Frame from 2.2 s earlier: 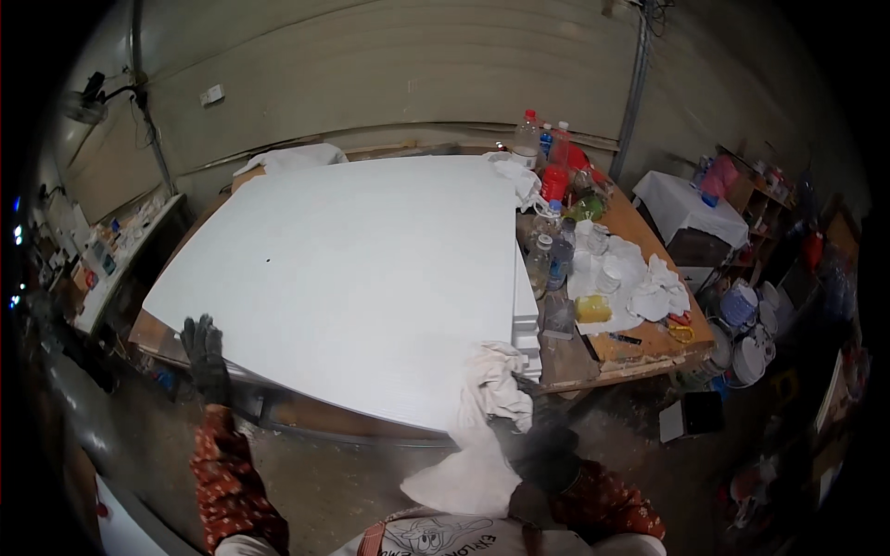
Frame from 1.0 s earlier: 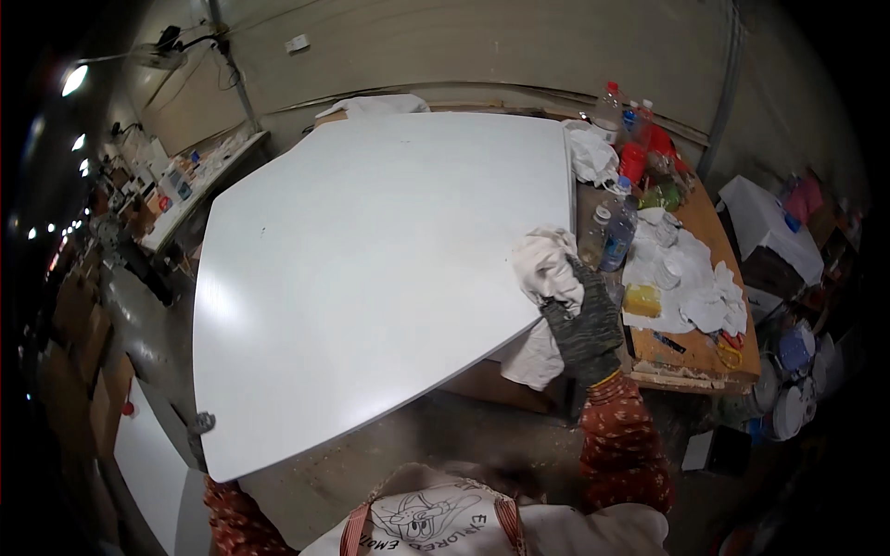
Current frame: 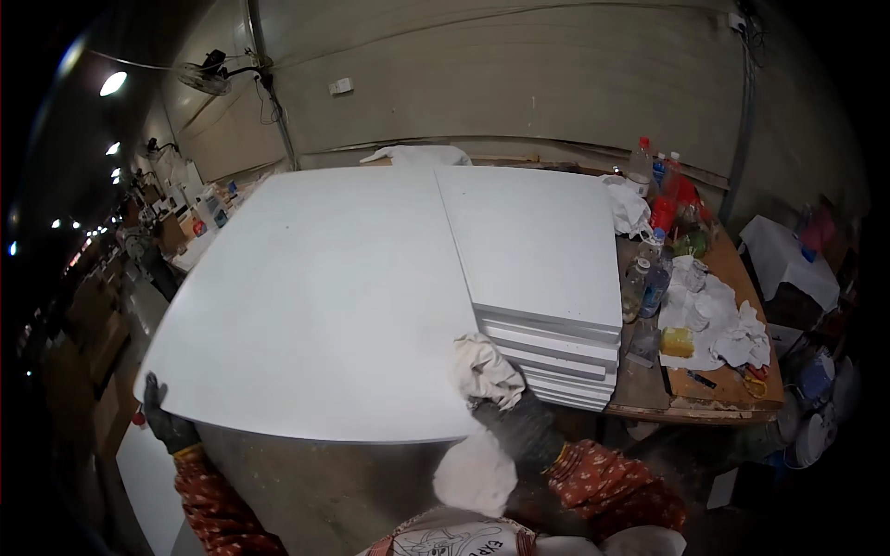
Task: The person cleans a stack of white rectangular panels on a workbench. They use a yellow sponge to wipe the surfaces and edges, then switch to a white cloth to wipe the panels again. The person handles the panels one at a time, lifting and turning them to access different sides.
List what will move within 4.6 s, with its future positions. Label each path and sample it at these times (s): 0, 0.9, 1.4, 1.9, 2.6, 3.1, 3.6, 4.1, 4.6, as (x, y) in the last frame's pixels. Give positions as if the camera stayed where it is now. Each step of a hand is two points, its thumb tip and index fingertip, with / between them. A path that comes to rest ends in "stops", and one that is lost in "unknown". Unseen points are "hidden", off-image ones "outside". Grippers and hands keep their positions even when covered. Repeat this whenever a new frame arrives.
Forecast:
white rectangular panel: (327, 299) (299, 137) (302, 195) (414, 290) (410, 279) (441, 263) (471, 256) (482, 252) (457, 252)
white cloth: (483, 400) (485, 305) (549, 231) (447, 455) (376, 424) (315, 383) (648, 353) (720, 334) (720, 334)
gray sanding block: (642, 345) (642, 345) (642, 345) (642, 345) (642, 345) (642, 345) (642, 345) (642, 345) (674, 311)
left hand: (159, 389)/(151, 371) (111, 79)/(133, 52) (178, 344)/(163, 315) (243, 449)/(236, 426) (235, 380)/(234, 363) (255, 335)/(247, 321) (224, 326)/(227, 322) (290, 332)/(274, 307) (297, 335)/(287, 314)
right hand: (463, 407)/(477, 358) (461, 301)/(481, 205) (517, 138)/(600, 45) (430, 410)/(424, 380) (366, 404)/(344, 382) (317, 372)/(304, 343) (670, 322)/(674, 304) (656, 348)/(678, 322) (663, 334)/(684, 309)

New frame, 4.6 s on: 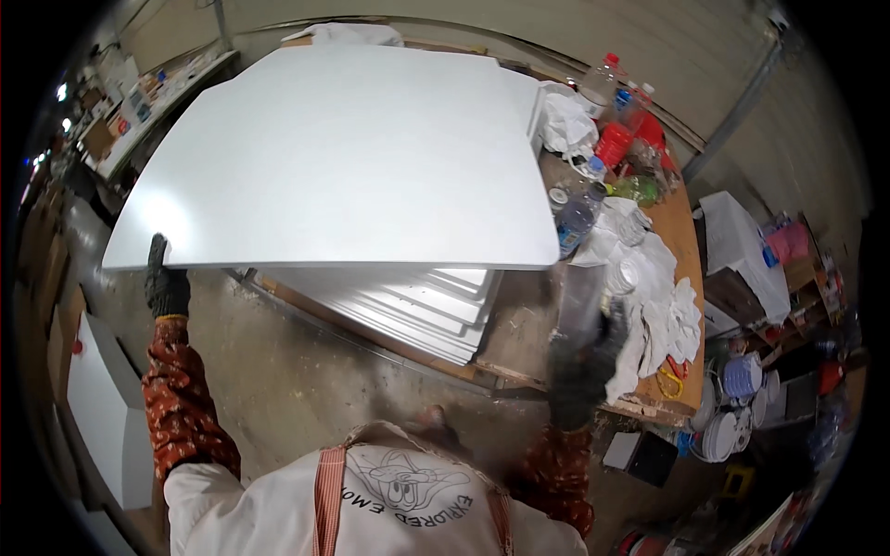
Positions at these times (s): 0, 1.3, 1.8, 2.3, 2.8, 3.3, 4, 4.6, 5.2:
white rectangular panel: (341, 160) (283, 187) (271, 182) (290, 187) (298, 175) (299, 143) (299, 143) (262, 184) (208, 192)
gray sanding block: (580, 302) (160, 260) (263, 285) (181, 293) (125, 276) (149, 218) (192, 140) (122, 340) (178, 364)
left hand: (181, 263)/(169, 244) (144, 260)/(147, 247) (153, 242)/(161, 231) (161, 226)/(169, 228) (172, 226)/(181, 212) (162, 167)/(169, 164) (226, 121)/(233, 119) (231, 119)/(243, 115) (173, 184)/(183, 182)
right hand: (555, 328)/(598, 299) (176, 285)/(170, 256) (281, 294)/(269, 261) (199, 296)/(196, 272) (127, 294)/(131, 267) (151, 238)/(155, 211) (192, 161)/(197, 137) (132, 334)/(119, 353) (188, 362)/(180, 385)

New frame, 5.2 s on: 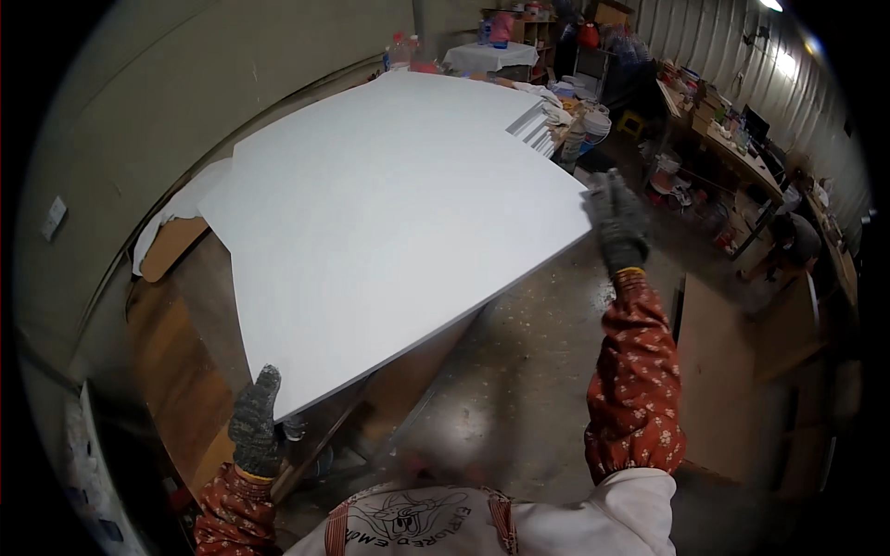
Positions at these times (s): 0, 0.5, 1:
gray sanding block: (599, 195) (569, 208) (373, 397)
left hand: (276, 385)/(277, 378) (262, 351)/(260, 330) (364, 371)/(332, 336)
right hand: (593, 200)/(613, 173) (546, 217)/(562, 187) (430, 328)/(428, 309)

